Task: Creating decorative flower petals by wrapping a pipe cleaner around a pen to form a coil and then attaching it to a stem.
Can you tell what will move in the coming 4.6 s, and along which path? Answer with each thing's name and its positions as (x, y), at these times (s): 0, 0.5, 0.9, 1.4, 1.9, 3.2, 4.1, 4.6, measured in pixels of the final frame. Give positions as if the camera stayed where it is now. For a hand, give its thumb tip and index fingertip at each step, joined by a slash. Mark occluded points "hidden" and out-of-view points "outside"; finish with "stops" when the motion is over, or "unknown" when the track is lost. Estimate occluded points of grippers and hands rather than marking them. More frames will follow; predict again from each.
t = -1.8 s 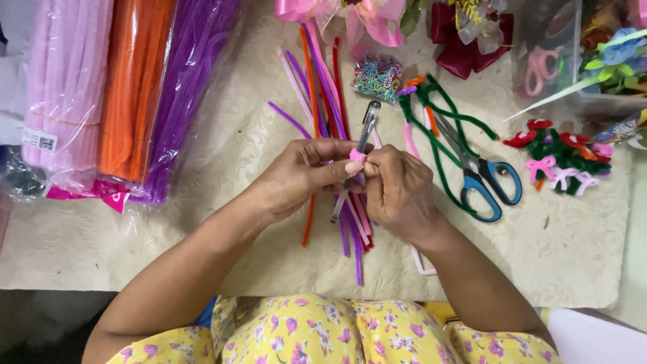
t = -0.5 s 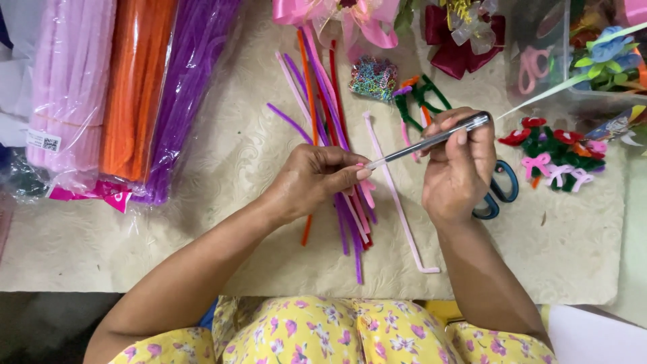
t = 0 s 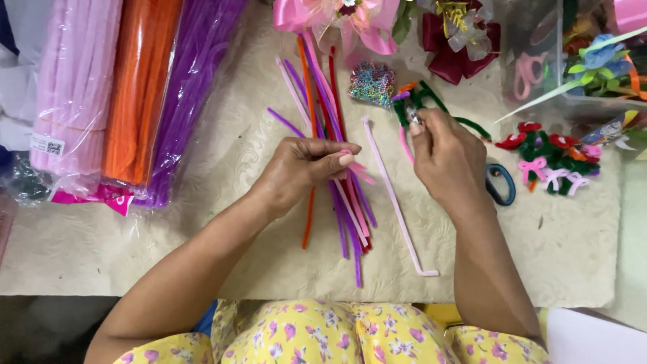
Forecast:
clear pen with black cap: (416, 121) (417, 157) stops
coiled bright pink pipe cleaner: (354, 165) (352, 162) (358, 167) (363, 181) (367, 194) (361, 170) (367, 171) (367, 162)
left hand: (352, 158)/(356, 146) (361, 170)/(361, 153) (361, 175)/(369, 153) (364, 186)/(373, 166) (368, 194)/(370, 179) (353, 157)/(352, 151) (362, 167)/(360, 154) (363, 166)/(357, 153)
right hand: (417, 127)/(419, 118) (363, 162)/(351, 164) (368, 170)/(347, 160) (372, 185)/(354, 178) (376, 196)/(361, 197) (374, 192)/(360, 182) (377, 173)/(374, 171) (375, 160)/(374, 165)

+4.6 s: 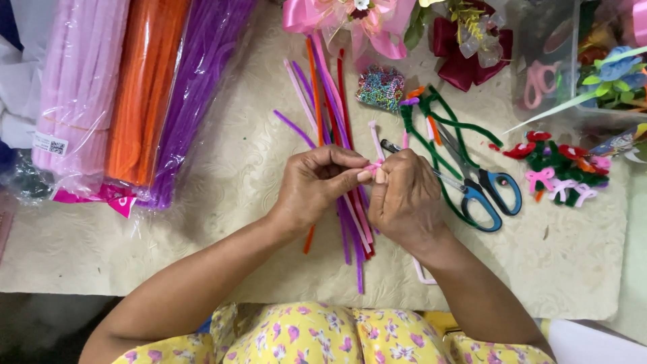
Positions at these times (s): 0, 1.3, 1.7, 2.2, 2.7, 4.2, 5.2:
coiled bright pink pipe cleaner: (373, 170) (373, 171) (374, 174) (375, 171) (373, 193) (377, 188) (368, 172)
left hand: (369, 174)/(363, 160) (373, 184)/(369, 171) (368, 178)/(363, 165) (369, 178)/(368, 166) (371, 186)/(375, 175) (377, 197)/(376, 183) (359, 175)/(363, 169)
right hand: (382, 169)/(381, 173) (372, 178)/(379, 171) (368, 185)/(364, 152) (363, 180)/(370, 163) (378, 177)/(371, 178) (389, 162)/(384, 167) (370, 179)/(367, 157)

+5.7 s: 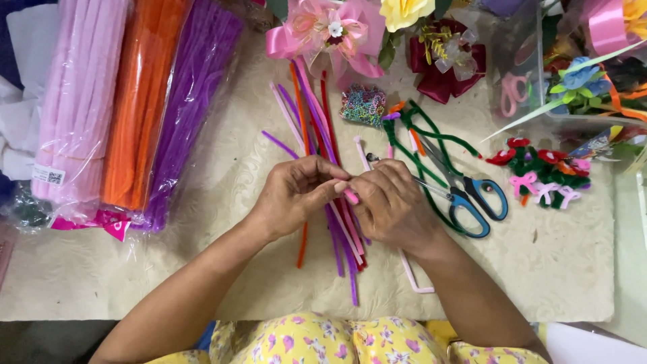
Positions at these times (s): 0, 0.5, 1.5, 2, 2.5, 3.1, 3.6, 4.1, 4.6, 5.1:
coiled bright pink pipe cleaner: (350, 195) (351, 188) (344, 187) (348, 183) (346, 185) (349, 188) (350, 185) (350, 189) (354, 188) (347, 179)
left hand: (345, 185)/(349, 175) (345, 189)/(346, 178) (345, 186)/(341, 170) (356, 196)/(343, 159) (348, 187)/(346, 178) (345, 188)/(351, 182) (347, 192)/(349, 182) (350, 192)/(352, 182) (352, 193)/(357, 180) (343, 185)/(347, 160)
right hand: (357, 189)/(349, 182) (355, 185)/(353, 188) (355, 187)/(351, 191) (355, 189)/(357, 186) (367, 181)/(360, 180) (357, 190)/(354, 187) (357, 188)/(352, 189) (362, 183)/(355, 191) (364, 179)/(360, 194) (352, 191)/(353, 184)

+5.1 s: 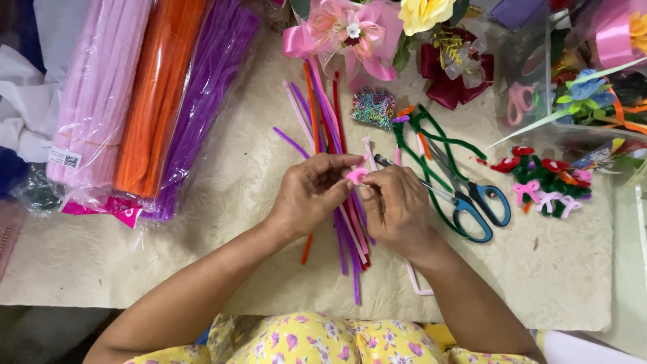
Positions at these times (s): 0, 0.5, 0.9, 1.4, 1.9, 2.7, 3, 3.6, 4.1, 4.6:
coiled bright pink pipe cleaner: (357, 176) (356, 181) (355, 184) (354, 186) (357, 180) (360, 191) (356, 178) (358, 182) (362, 184) (363, 187)
left hand: (353, 182)/(358, 157) (353, 189)/(357, 170) (355, 174)/(360, 172) (348, 173)/(352, 175) (362, 183)/(361, 172) (362, 190)/(360, 183) (354, 176)/(353, 165) (356, 182)/(357, 173) (360, 186)/(360, 176) (353, 190)/(357, 183)
right hand: (362, 188)/(362, 182) (360, 183)/(362, 180) (366, 184)/(365, 189) (367, 185)/(361, 189) (371, 183)/(363, 186) (366, 184)/(362, 190) (375, 177)/(368, 177) (363, 184)/(361, 181) (368, 184)/(361, 191) (368, 183)/(362, 195)

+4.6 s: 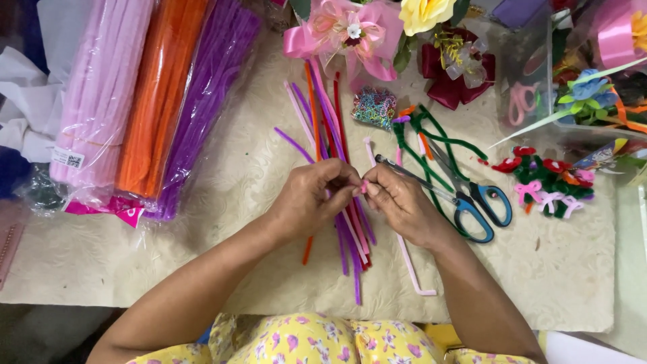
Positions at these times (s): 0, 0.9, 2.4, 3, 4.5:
right hand: (369, 182)/(363, 195) (368, 188)/(364, 196) (373, 186)/(367, 189) (380, 179)/(370, 171) (374, 191)/(369, 190)

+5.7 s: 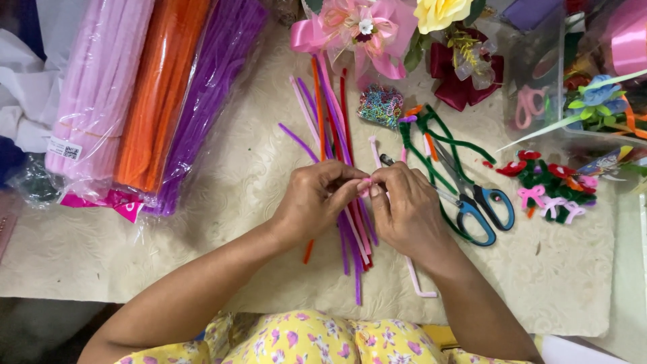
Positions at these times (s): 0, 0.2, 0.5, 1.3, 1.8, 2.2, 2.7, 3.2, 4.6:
left hand: (364, 180)/(365, 176) (365, 182)/(366, 178) (363, 178)/(365, 180) (359, 171)/(360, 169) (365, 188)/(372, 182) (360, 178)/(366, 170) (363, 173)/(375, 161) (363, 183)/(370, 168) (362, 185)/(362, 182)
right hand: (375, 185)/(371, 180) (372, 190)/(370, 189) (372, 192)/(370, 194) (374, 189)/(367, 179) (373, 181)/(368, 195) (383, 167)/(369, 158) (377, 177)/(373, 180) (375, 176)/(371, 182) (379, 183)/(373, 181)

